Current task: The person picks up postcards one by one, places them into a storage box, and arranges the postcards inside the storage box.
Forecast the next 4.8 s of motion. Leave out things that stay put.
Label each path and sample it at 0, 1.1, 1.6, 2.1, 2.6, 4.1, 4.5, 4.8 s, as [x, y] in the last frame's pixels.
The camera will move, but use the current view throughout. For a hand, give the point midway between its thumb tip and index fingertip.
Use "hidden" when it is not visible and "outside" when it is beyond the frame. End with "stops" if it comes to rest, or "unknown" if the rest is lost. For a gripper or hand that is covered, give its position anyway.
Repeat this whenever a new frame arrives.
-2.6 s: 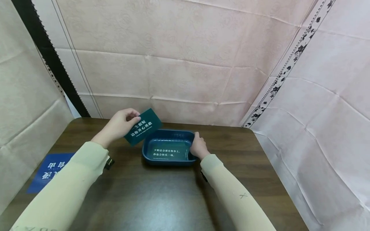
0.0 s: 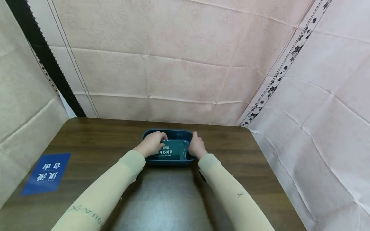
blue postcard: [47, 173] [47, 173] [47, 173] [47, 173] [47, 173] [58, 173] stops
left hand: [165, 143] [162, 143] [161, 143] [142, 131] [93, 136] [67, 156] [62, 160] [59, 162]

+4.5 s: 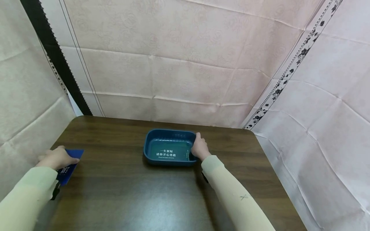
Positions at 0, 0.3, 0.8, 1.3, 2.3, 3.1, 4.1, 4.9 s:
blue postcard: [64, 167] [66, 167] [66, 167] [70, 162] [71, 160] [78, 157] [127, 132] [162, 134]
left hand: [68, 156] [65, 158] [66, 159] [69, 154] [69, 147] [78, 138] [132, 117] [166, 123]

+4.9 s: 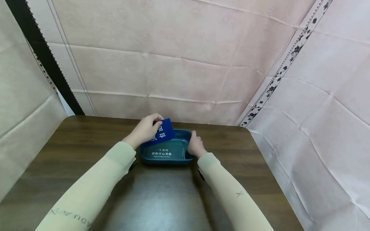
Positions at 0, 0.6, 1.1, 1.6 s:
blue postcard: [156, 133] [159, 141] [157, 143] hidden
left hand: [161, 121] [164, 131] [160, 135] unknown

